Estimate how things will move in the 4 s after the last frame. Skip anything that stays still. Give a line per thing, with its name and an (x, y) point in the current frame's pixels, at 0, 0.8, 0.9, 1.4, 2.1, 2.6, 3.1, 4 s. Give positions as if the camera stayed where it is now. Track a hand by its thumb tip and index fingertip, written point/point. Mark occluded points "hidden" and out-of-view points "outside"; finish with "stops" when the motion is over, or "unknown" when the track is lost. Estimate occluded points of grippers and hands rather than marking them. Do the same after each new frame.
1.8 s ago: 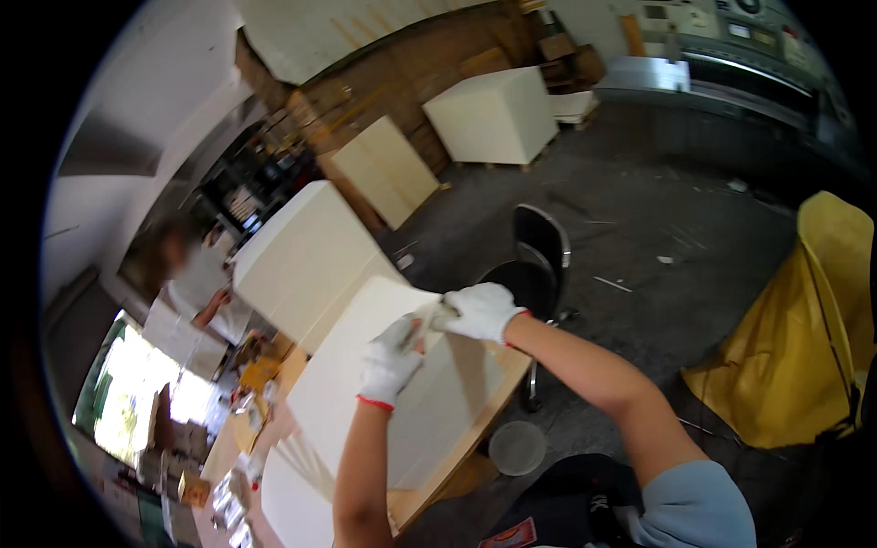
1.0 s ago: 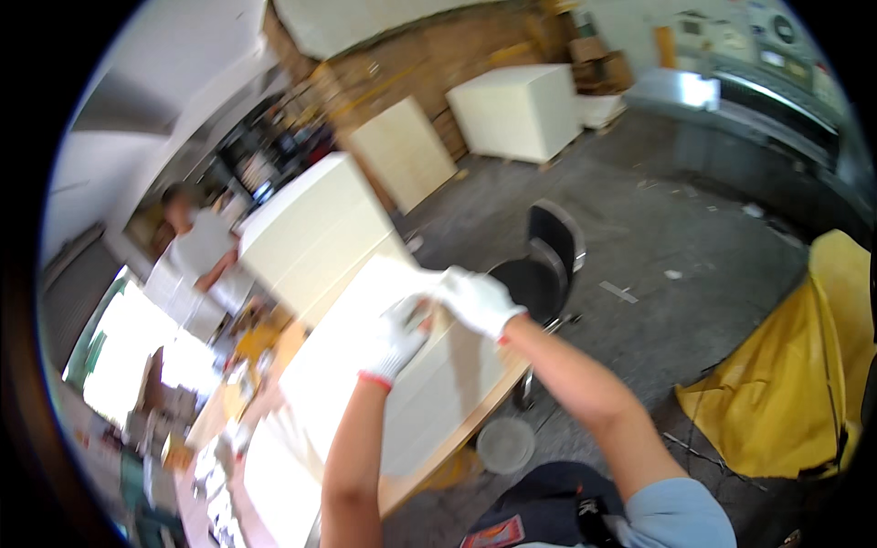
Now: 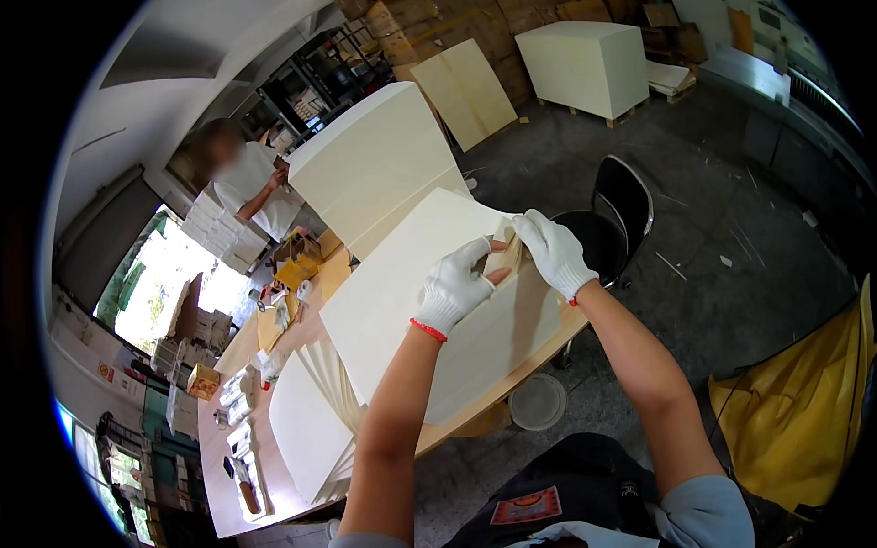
right hand: (519, 220)/(519, 225) (517, 222)/(523, 228) (517, 221)/(524, 228) (516, 221)/(525, 234) (519, 248)/(537, 240) (517, 221)/(522, 235) stops

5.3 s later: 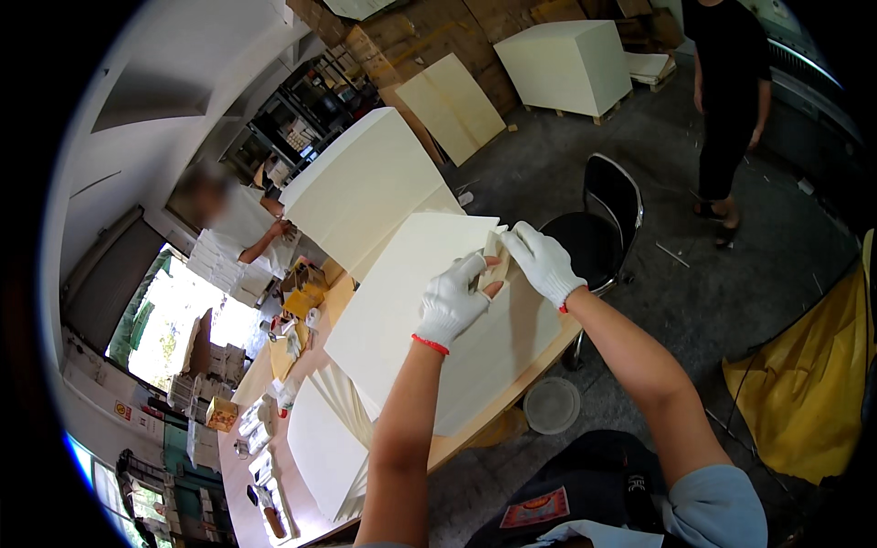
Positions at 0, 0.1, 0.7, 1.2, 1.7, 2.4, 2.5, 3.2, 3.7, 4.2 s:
left hand: (497, 287)/(492, 262) (496, 286)/(493, 262) (488, 281)/(488, 269) (490, 283)/(491, 264) (490, 279)/(486, 261) (492, 282)/(491, 262) (490, 279)/(489, 259) (490, 277)/(494, 260) (497, 286)/(499, 262) (481, 295)/(482, 269)
right hand: (506, 235)/(516, 243) (507, 235)/(516, 243) (514, 265)/(536, 259) (502, 237)/(512, 246) (504, 236)/(513, 244) (507, 235)/(514, 242) (505, 236)/(516, 245) (505, 236)/(520, 247) (507, 237)/(522, 246) (494, 235)/(487, 234)

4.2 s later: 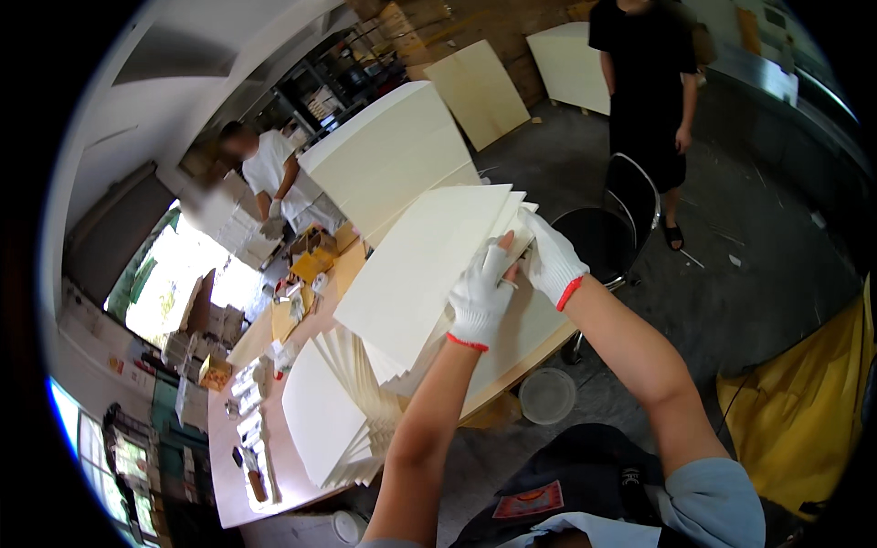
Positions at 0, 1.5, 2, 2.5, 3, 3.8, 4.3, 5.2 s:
batch of cream paper sheets: (418, 266) (301, 410) (307, 407) (316, 407) stops
batch of cream paper sheets: hidden (450, 277) (450, 277) (450, 277) (450, 277) (427, 273) stops
left hand: (504, 268)/(509, 242) (327, 449)/(323, 448) (329, 453)/(328, 450) (425, 478)/(430, 471) (495, 326)/(502, 305) (506, 261)/(511, 248) (509, 264)/(506, 240) (510, 259)/(508, 239)
right hand: (522, 213)/(514, 212) (337, 408)/(356, 409) (350, 408)/(359, 414) (552, 431)/(554, 433) (582, 303)/(581, 311) (521, 210)/(533, 228) (531, 211)/(534, 222) (528, 214)/(534, 222)

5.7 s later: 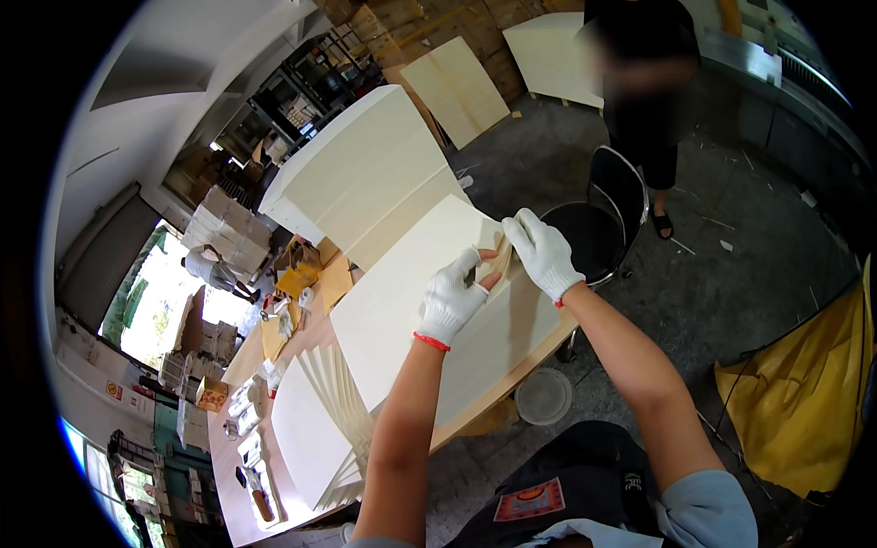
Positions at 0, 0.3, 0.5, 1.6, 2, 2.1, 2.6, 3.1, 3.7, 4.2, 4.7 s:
left hand: (497, 279)/(488, 257) (491, 275)/(488, 255) (482, 268)/(487, 253) (492, 263)/(492, 240) (493, 274)/(489, 250) (492, 272)/(490, 248) (499, 280)/(497, 256) stops
right hand: (507, 222)/(514, 230) (507, 222)/(515, 231) (505, 222)/(516, 232) (505, 239)/(521, 239) (509, 224)/(518, 240) (510, 224)/(519, 240) (512, 225)/(521, 237) (512, 226)/(522, 237) (513, 228)/(523, 237) (511, 229)/(523, 239) (523, 257)/(541, 254)

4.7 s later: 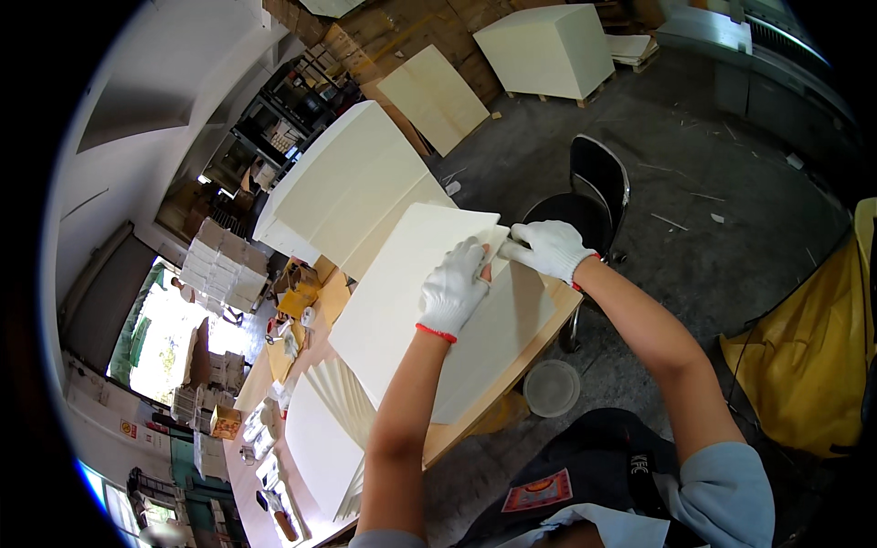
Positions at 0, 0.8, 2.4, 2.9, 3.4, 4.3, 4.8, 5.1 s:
left hand: (486, 269)/(481, 252) (483, 272)/(480, 247) (486, 272)/(483, 250) (489, 276)/(485, 249) (480, 265)/(478, 232) (478, 263)/(483, 249) stops
right hand: (507, 250)/(524, 245) (493, 224)/(500, 233) (494, 226)/(506, 234) (496, 227)/(508, 234) (495, 230)/(506, 236) (501, 247)/(515, 239) (493, 229)/(496, 231) (492, 228)/(499, 235)

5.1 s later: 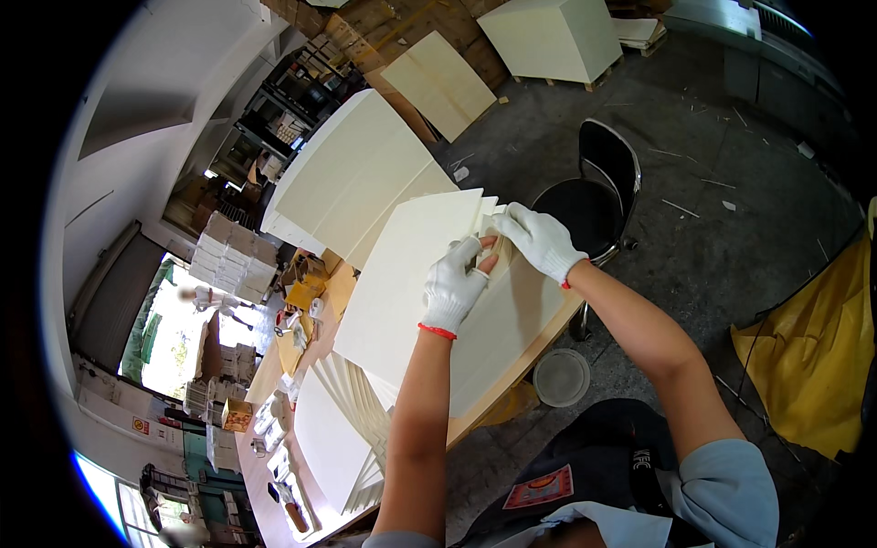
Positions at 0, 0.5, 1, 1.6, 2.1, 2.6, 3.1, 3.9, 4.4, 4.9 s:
batch of cream paper sheets: (401, 282) (405, 281) (404, 281) (403, 280) (421, 298) (448, 370) (284, 439) (321, 437) stops
batch of cream paper sheets: hidden hidden hidden hidden hidden hidden (436, 286) (436, 286) (436, 286) (411, 292)
left hand: (490, 261)/(487, 240) (493, 262)/(491, 242) (488, 258)/(490, 240) (488, 260)/(479, 222) (435, 399)/(451, 383) (435, 455)/(433, 438) (322, 486)/(320, 478) (401, 503)/(393, 495) (471, 351)/(471, 335) (479, 264)/(481, 255)
right hand: (498, 217)/(506, 224) (501, 217)/(511, 223) (500, 216)/(513, 224) (508, 199)/(505, 200) (490, 269)/(487, 270) (529, 286)/(520, 282) (323, 449)/(340, 443) (434, 435)/(432, 441) (552, 228)/(564, 236) (488, 241)/(513, 225)

